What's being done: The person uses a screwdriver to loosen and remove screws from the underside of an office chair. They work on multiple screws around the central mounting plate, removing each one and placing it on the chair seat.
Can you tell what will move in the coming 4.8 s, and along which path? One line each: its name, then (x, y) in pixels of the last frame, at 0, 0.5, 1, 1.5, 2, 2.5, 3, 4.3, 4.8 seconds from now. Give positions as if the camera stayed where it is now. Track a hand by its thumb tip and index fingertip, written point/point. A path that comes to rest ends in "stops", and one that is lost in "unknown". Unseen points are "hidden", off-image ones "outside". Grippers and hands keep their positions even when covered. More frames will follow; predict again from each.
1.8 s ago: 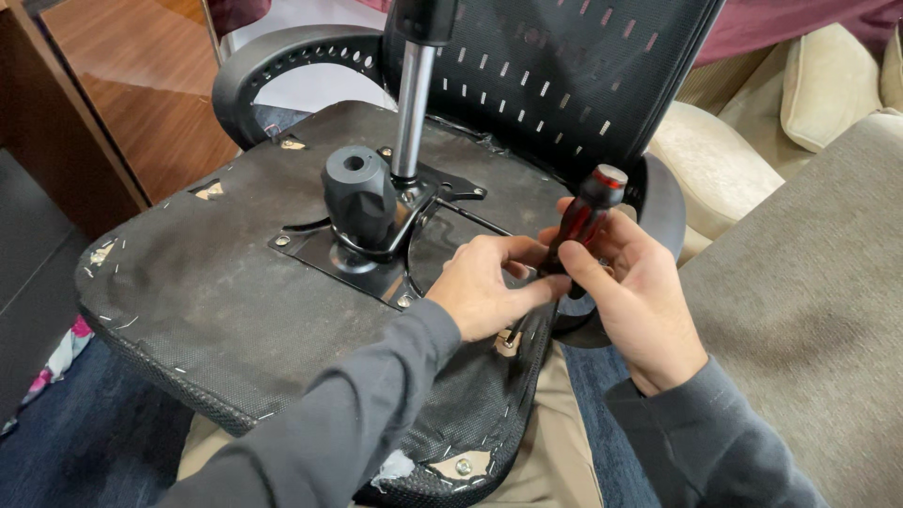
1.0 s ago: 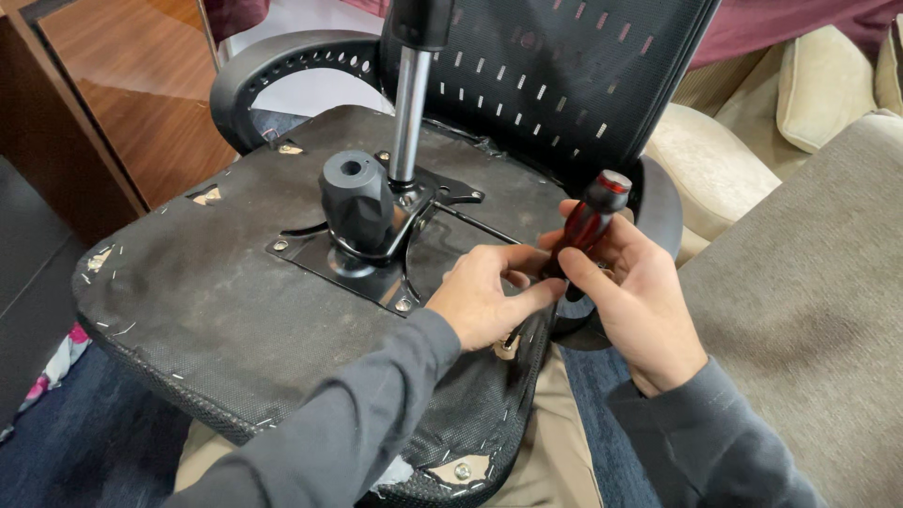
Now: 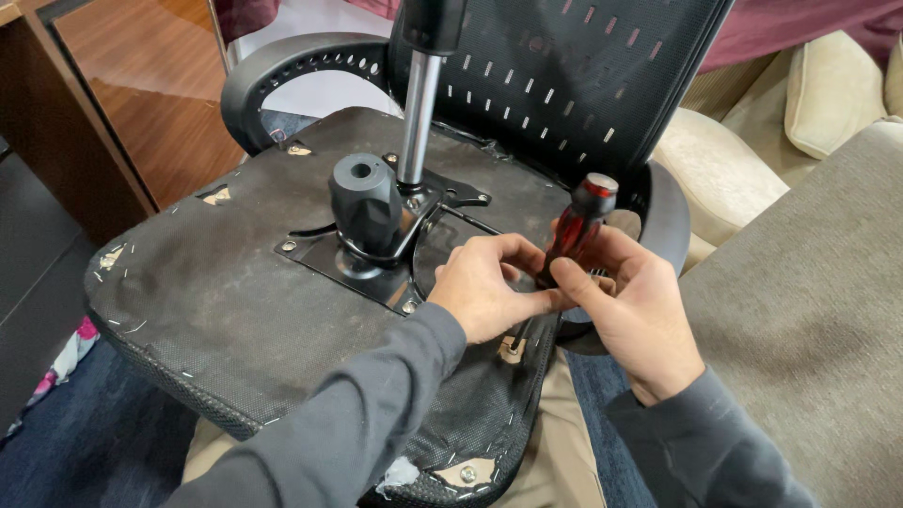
left hand: (564, 303)/(536, 271) (573, 289)/(561, 249) (569, 301)/(544, 271) (562, 307)/(538, 276) (577, 285)/(569, 245) (573, 291)/(548, 263) (565, 306)/(537, 275) (571, 301)/(549, 263) (569, 283)/(556, 247)
right hand: (560, 267)/(557, 236) (572, 256)/(561, 217) (570, 260)/(564, 220) (565, 261)/(561, 233) (567, 254)/(564, 210) (568, 256)/(561, 208) (563, 258)/(558, 229) (556, 262)/(552, 229) (574, 255)/(565, 213)

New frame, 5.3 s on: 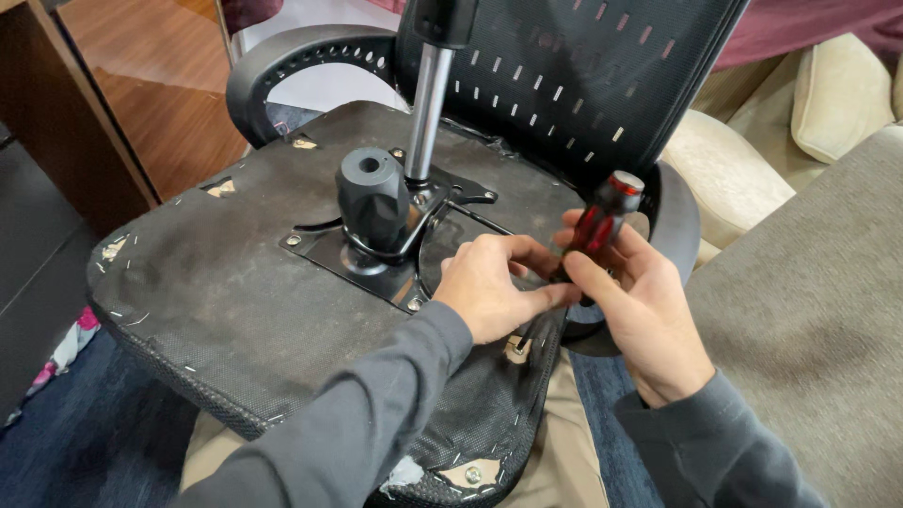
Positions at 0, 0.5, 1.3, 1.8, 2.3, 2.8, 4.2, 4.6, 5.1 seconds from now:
left hand: (572, 298)/(548, 273) (570, 309)/(541, 279) (571, 313)/(543, 277) (583, 295)/(563, 258) (582, 296)/(559, 272) (572, 310)/(538, 280) (571, 301)/(546, 272) (554, 300)/(540, 272) (577, 307)/(554, 263)

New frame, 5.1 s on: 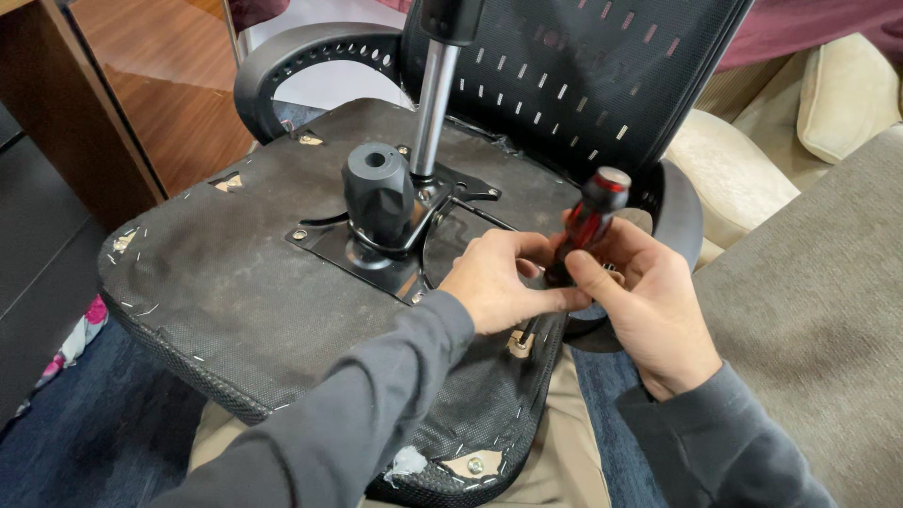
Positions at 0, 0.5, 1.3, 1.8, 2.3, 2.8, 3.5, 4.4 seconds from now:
left hand: (583, 303)/(560, 260) (572, 294)/(560, 271) (572, 303)/(555, 270) (575, 296)/(554, 268) (577, 301)/(557, 266) (567, 283)/(551, 262) (577, 274)/(567, 259) (582, 290)/(572, 253)

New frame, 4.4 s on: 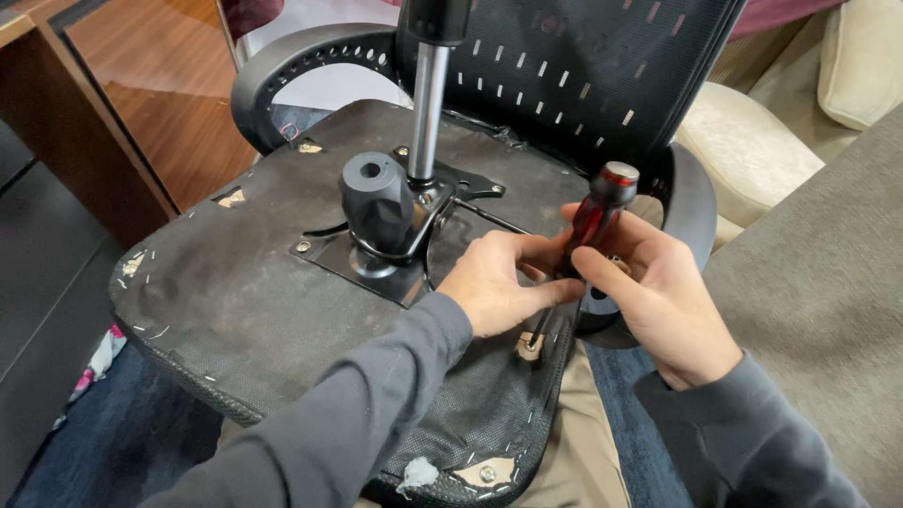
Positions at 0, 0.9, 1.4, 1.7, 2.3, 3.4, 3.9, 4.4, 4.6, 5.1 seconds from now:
red and black screwdriver: (584, 234) (584, 231) (603, 242) (597, 236) (599, 239) (592, 241) (600, 242) (613, 245) (619, 249) (620, 250)
left hand: (585, 292)/(576, 252) (587, 285)/(568, 247) (572, 302)/(556, 273) (589, 292)/(572, 259) (593, 304)/(563, 267) (597, 291)/(573, 253) (587, 301)/(566, 266) (603, 294)/(580, 256) (597, 305)/(575, 270) (598, 311)/(575, 272)
right hand: (579, 256)/(566, 221) (583, 252)/(571, 210) (587, 255)/(585, 219) (595, 252)/(589, 207) (579, 254)/(574, 220) (593, 260)/(584, 223) (593, 258)/(596, 209) (592, 255)/(601, 210) (597, 257)/(606, 218) (598, 260)/(607, 223)

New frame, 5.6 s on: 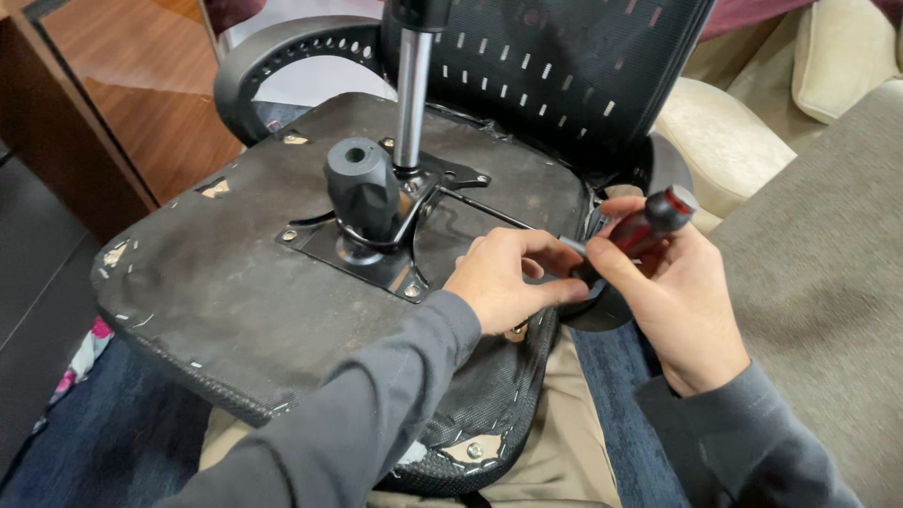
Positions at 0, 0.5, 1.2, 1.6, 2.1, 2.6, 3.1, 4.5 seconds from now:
red and black screwdriver: (621, 243) (609, 240) (588, 236) (588, 232) (584, 228) (595, 228) stops
left hand: (582, 294)/(573, 263) (584, 300)/(563, 276) (576, 292)/(563, 273) (569, 282)/(565, 266) (572, 291)/(548, 259) (589, 276)/(580, 250) (588, 280)/(572, 250) (573, 283)/(574, 248)
right hand: (597, 244)/(606, 210) (572, 254)/(579, 232) (566, 257)/(575, 234) (569, 252)/(567, 229) (565, 250)/(565, 225) (583, 249)/(576, 214) (588, 245)/(580, 211) (578, 244)/(576, 210)

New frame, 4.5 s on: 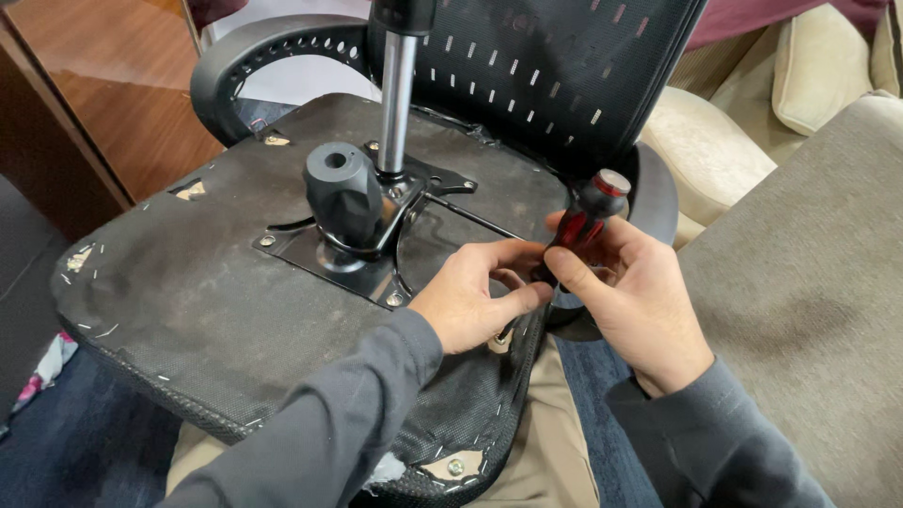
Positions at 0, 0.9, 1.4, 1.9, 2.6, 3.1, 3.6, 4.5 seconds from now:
red and black screwdriver: (569, 238) (568, 234) (570, 248) (552, 241) (527, 243) (559, 239) (573, 248) (569, 258)
left hand: (549, 296)/(552, 259) (551, 276)/(547, 247) (559, 298)/(542, 261) (552, 294)/(527, 259) (542, 277)/(525, 267) (569, 279)/(550, 265) (583, 287)/(566, 271) (568, 297)/(564, 248)
right hand: (553, 256)/(552, 222) (558, 253)/(565, 223) (549, 263)/(552, 242) (541, 258)/(538, 233) (572, 250)/(579, 208) (546, 251)/(549, 212) (637, 348)/(627, 310) (579, 267)/(549, 215)

